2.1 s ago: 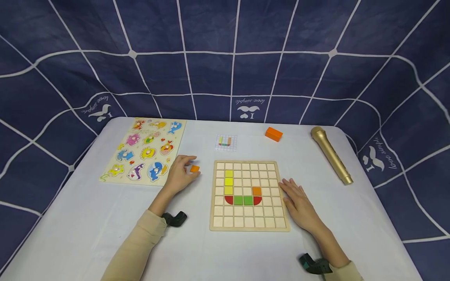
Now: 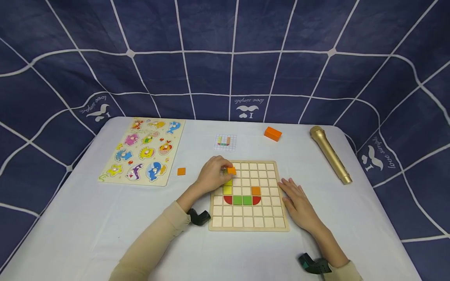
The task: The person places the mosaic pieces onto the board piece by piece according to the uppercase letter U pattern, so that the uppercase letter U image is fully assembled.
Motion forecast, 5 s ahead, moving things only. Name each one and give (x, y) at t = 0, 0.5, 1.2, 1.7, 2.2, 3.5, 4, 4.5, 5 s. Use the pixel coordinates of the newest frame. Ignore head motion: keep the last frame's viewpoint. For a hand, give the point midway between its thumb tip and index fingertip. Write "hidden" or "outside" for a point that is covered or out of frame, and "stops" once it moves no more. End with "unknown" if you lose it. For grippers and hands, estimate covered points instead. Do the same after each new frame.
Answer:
orange square mosaic tile: (231, 171) (248, 179) (255, 182) stops
orange square mosaic tile: (181, 171) (181, 171) (181, 171) (181, 171) (181, 171) (182, 172) (185, 170) (226, 163) (254, 170)
left hand: (229, 173) (248, 181) (254, 182) (207, 169) (181, 170) (178, 173) (182, 172) (224, 166) (253, 172)

